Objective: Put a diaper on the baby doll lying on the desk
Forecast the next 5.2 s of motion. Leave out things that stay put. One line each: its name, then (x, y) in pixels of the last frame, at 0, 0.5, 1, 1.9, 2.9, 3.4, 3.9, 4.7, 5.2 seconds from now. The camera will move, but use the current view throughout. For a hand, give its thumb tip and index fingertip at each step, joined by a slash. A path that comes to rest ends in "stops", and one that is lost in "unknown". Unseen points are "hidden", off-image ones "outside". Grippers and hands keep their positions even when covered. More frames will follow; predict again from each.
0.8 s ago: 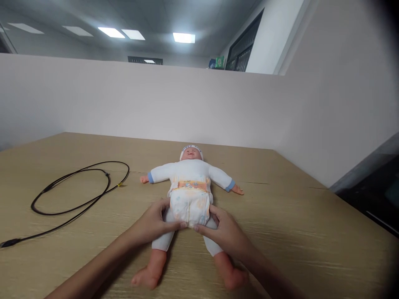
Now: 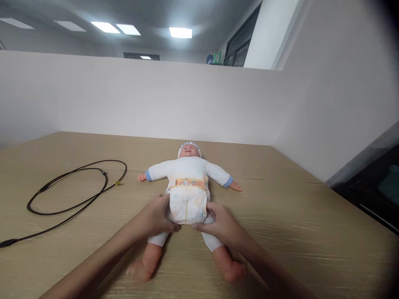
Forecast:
left hand: (177, 224)/(178, 203) (176, 222)/(183, 203) (178, 223)/(183, 201) (177, 214)/(185, 201) (172, 205)/(183, 197) (170, 205)/(181, 197) stops
right hand: (193, 225)/(192, 213) (194, 225)/(192, 210) (195, 223)/(191, 209) (195, 224)/(189, 204) (193, 223)/(188, 203) (194, 223)/(189, 202) (194, 221)/(189, 202) (195, 217)/(190, 202) (199, 206)/(192, 209)

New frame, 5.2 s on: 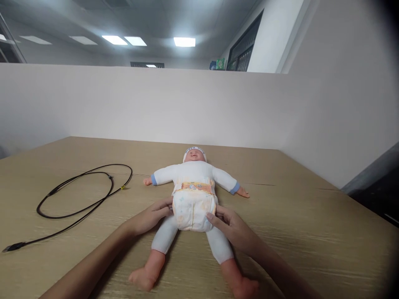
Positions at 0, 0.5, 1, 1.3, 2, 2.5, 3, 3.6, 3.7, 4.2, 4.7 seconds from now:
left hand: (174, 213)/(188, 203) (178, 210)/(189, 203) (177, 212)/(189, 204) (179, 221)/(190, 205) (186, 232)/(190, 208) (183, 235)/(186, 208) (181, 233)/(188, 216) (187, 234)/(187, 221) (187, 234)/(187, 220) (185, 234)/(185, 220) (178, 232)/(184, 223)
right hand: (206, 213)/(199, 216) (206, 213)/(199, 214) (203, 217)/(198, 212) (199, 231)/(196, 212) (200, 235)/(194, 214) (199, 237)/(196, 217) (196, 235)/(195, 222) (195, 235)/(194, 221) (195, 235)/(194, 224) (197, 235)/(195, 222) (199, 234)/(193, 219)

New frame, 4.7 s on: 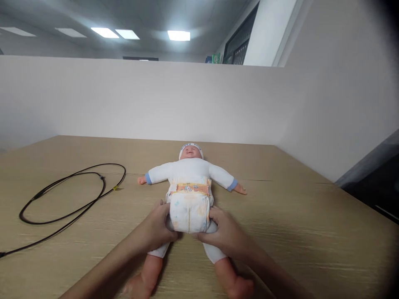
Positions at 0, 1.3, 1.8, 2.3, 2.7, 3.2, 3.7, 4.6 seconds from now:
left hand: (174, 233)/(180, 223) (176, 232)/(182, 213) (174, 221)/(184, 211) (169, 207)/(178, 205) (161, 189)/(161, 198) (171, 195)/(166, 201) (158, 186)/(155, 183) (169, 184)/(164, 178)
right hand: (196, 234)/(190, 219) (197, 236)/(192, 212) (200, 228)/(192, 209) unknown

